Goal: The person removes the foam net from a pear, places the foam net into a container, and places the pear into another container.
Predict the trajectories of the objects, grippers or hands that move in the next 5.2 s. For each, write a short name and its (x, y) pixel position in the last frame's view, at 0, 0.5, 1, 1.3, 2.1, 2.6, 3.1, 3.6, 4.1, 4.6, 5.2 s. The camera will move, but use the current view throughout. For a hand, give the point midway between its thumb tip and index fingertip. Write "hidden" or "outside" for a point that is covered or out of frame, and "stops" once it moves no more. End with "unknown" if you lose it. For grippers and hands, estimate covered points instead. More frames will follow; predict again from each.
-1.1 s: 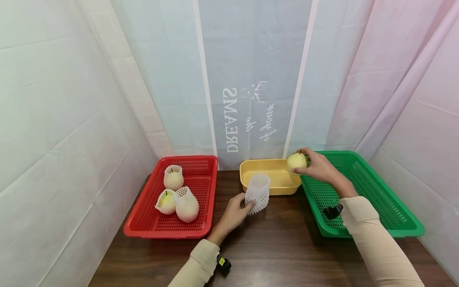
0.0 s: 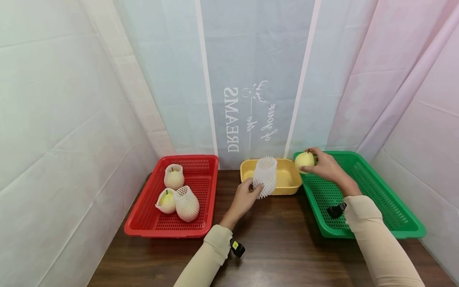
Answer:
bare yellow pear: (304, 162) (309, 161) (311, 163) (311, 163) (311, 168) (311, 172) (311, 174) (311, 176) (311, 177) (311, 177) (314, 179)
empty white foam net: (265, 176) (268, 171) (268, 167) (269, 167) (270, 167) (270, 169) (269, 173) (268, 174) (268, 175) (267, 176) (263, 176)
left hand: (266, 186) (270, 179) (269, 173) (269, 172) (270, 173) (270, 175) (268, 176) (264, 178) (263, 184) stops
right hand: (308, 159) (312, 158) (316, 159) (316, 160) (315, 166) (315, 170) (316, 173) (315, 175) (315, 176) (315, 176) (315, 171)

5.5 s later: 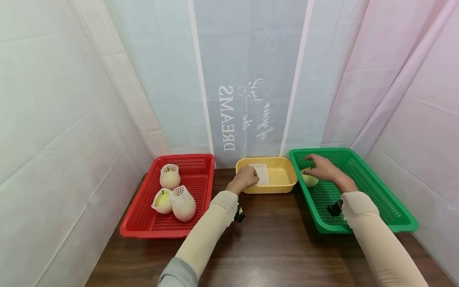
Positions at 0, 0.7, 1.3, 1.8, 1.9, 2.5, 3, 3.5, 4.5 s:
left hand: (257, 180) (259, 176) (259, 178) (256, 179) (254, 179) (248, 181) (244, 186) (238, 191) (212, 189)
right hand: (308, 166) (299, 163) (289, 167) (279, 173) (277, 174) (267, 182) (256, 188) (247, 193) (227, 199)

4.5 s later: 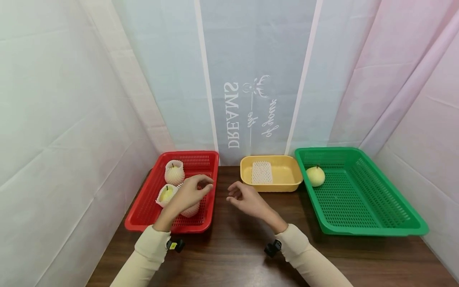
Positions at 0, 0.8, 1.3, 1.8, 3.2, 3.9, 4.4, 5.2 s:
left hand: (216, 186) (203, 184) (201, 193) (199, 202) (200, 206) (199, 208) (200, 207) (200, 202)
right hand: (231, 197) (222, 195) (221, 194) (217, 195) stops

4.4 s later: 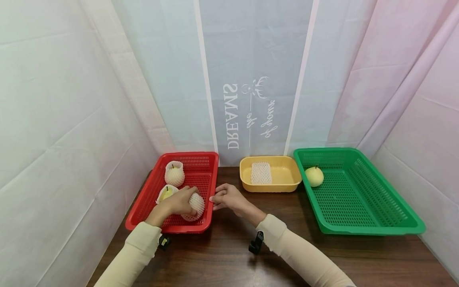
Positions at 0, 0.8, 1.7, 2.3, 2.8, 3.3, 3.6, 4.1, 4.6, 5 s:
pear wrapped in white foam net: (193, 206) (194, 201) (195, 194) (197, 192) (199, 192) (201, 190) (202, 189) (206, 185) (212, 182) (218, 181)
left hand: (200, 207) (200, 202) (201, 194) (204, 193) (207, 193) (209, 189) (209, 187) (212, 180) (216, 181) (222, 182)
right hand: (214, 197) (215, 196) (208, 199) (205, 198) (206, 195) (209, 194) (210, 192) (215, 190) (222, 189) (227, 187)

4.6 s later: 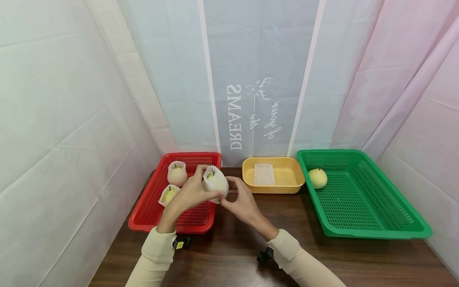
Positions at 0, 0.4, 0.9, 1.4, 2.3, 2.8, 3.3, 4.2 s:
pear wrapped in white foam net: (215, 183) (221, 182) (228, 181) (235, 181) (242, 185) (246, 188) (249, 193) (252, 202)
left hand: (219, 182) (225, 183) (231, 182) (237, 183) (244, 188) (250, 191) (254, 195) (257, 205)
right hand: (224, 190) (230, 189) (238, 186) (245, 186) (252, 191) (257, 193) (260, 198) (262, 208)

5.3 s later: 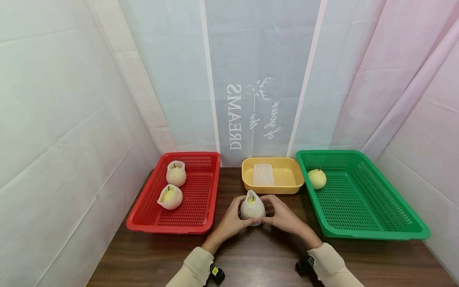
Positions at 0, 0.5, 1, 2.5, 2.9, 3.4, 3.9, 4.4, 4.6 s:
right hand: (263, 211) (262, 196) (252, 196) (256, 210) (258, 211) (259, 212) (257, 210) (261, 207) (260, 207)

